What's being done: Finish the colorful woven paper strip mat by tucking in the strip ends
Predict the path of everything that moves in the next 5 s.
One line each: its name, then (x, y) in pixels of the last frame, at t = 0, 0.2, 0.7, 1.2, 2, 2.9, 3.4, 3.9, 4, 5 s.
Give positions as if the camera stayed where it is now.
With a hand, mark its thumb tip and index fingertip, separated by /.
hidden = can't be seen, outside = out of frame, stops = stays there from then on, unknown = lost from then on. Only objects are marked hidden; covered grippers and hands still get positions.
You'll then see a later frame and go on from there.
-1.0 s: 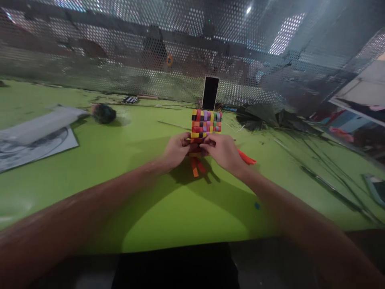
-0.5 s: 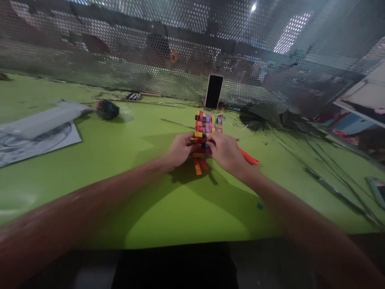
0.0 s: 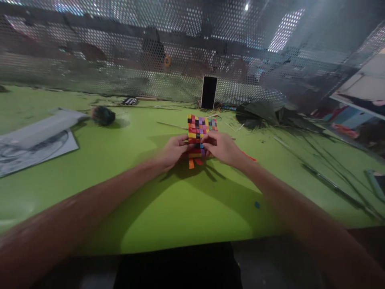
colorful woven paper strip mat: (202, 136) (202, 136) (202, 136) (200, 130) (199, 126) (199, 126) (195, 130) (202, 133) stops
left hand: (197, 146)/(201, 137) (197, 146)/(201, 137) (196, 143)/(199, 139) (190, 137)/(193, 130) (194, 137)/(194, 134) (192, 138)/(192, 133) (189, 130)/(187, 129) (189, 133)/(189, 136) stops
right hand: (204, 144)/(202, 145) (204, 145)/(202, 145) (213, 131)/(212, 130) (210, 135)/(209, 138) (210, 133)/(210, 132) (212, 133)/(210, 129) (210, 136)/(206, 133) (215, 129)/(211, 123) stops

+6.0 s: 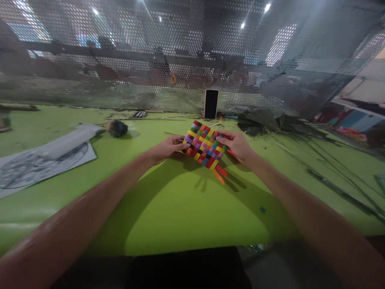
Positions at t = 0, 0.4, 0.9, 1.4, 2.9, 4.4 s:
colorful woven paper strip mat: (205, 144) (198, 132) (200, 128) (199, 132) (190, 127) (195, 126)
left hand: (193, 146)/(194, 144) (189, 143)/(189, 137) (190, 140)/(189, 134) (197, 149)/(196, 141) (201, 146)/(205, 144) (205, 148)/(206, 148)
right hand: (214, 139)/(212, 133) (221, 132)/(220, 131) (212, 138)/(212, 145) (207, 145)/(209, 144) (210, 144)/(213, 146) (215, 146)/(225, 150)

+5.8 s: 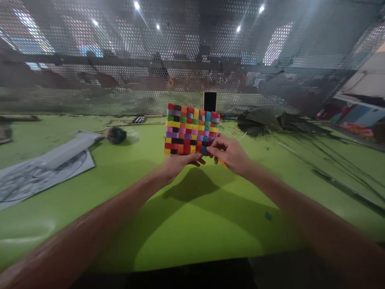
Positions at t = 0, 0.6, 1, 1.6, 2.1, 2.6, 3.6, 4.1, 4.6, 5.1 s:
colorful woven paper strip mat: (192, 130) (186, 126) (189, 132) (192, 134) (190, 131) (193, 128) (198, 129) (201, 128) (203, 132) (202, 134)
left hand: (203, 154)/(203, 153) (196, 147)/(196, 146) (198, 150)/(199, 150) (202, 151)/(203, 152) (201, 153)/(202, 153) (197, 152)/(199, 153) (200, 147)/(198, 145) (203, 148)/(203, 146) (205, 153)/(206, 151) (208, 153)/(209, 153)
right hand: (207, 149)/(213, 155) (212, 142)/(215, 142) (211, 143)/(215, 145) (209, 143)/(213, 148) (208, 149)/(211, 148) (207, 150)/(206, 149) (216, 139)/(219, 138) (208, 150)/(206, 145) (207, 149)/(211, 149) (212, 152)/(212, 150)

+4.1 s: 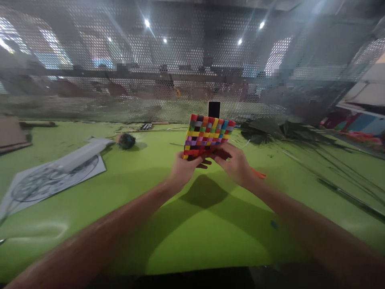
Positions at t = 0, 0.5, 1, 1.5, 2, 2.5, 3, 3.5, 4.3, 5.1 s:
colorful woven paper strip mat: (206, 136) (208, 139) (207, 141) (206, 141) (199, 136) (202, 134) (201, 135) (199, 135) (201, 135) (195, 139)
left hand: (208, 155)/(207, 153) (209, 159)/(210, 158) (213, 160)/(213, 159) (212, 161)/(211, 159) (198, 150)/(197, 149) (198, 149)/(198, 150) (202, 151)/(200, 146) (204, 151)/(201, 148) (205, 151)/(203, 147) (195, 144)/(197, 146)
right hand: (212, 156)/(210, 152) (212, 156)/(215, 156) (216, 158)/(216, 157) (213, 158)/(215, 157) (223, 143)/(224, 142) (215, 154)/(214, 155) (212, 155)/(212, 160) (210, 158)/(210, 159) (210, 156)/(211, 158) (218, 146)/(219, 146)

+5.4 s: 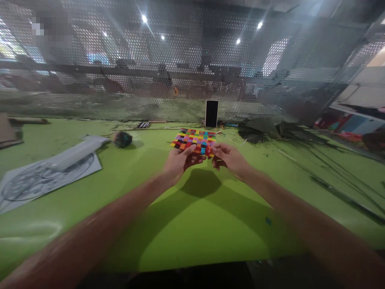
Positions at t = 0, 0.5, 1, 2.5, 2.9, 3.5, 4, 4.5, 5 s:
left hand: (196, 146)/(199, 149) (201, 152)/(199, 149) (201, 153)/(202, 151) (197, 146)/(203, 149) (200, 147)/(202, 148) (202, 147)/(202, 148) stops
right hand: (210, 148)/(210, 151) (210, 152)/(209, 152) (211, 152)/(218, 156) (211, 151)/(219, 155) (214, 153)/(222, 155) (213, 148)/(220, 153) stops

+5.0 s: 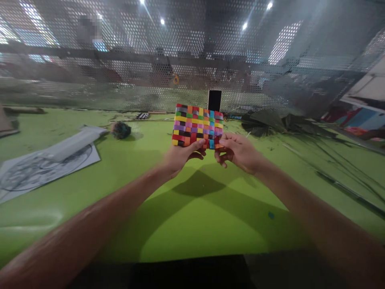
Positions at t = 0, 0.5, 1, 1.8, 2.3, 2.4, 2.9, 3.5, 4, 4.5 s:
left hand: (205, 140)/(204, 141) (206, 143)/(205, 144) (206, 141)/(205, 143) (206, 144)/(205, 137) (206, 149)/(208, 149) (205, 146)/(208, 145) (205, 142)/(209, 142) (209, 146)/(209, 141) (211, 148)/(210, 146) (206, 148)/(211, 149)
right hand: (216, 142)/(222, 145) (215, 144)/(219, 148) (210, 149)/(220, 151) (208, 150)/(220, 153) (209, 146)/(217, 151) (211, 144)/(218, 148) (214, 145)/(214, 132) (213, 146)/(210, 135) (210, 150)/(208, 147) (210, 152)/(211, 153)

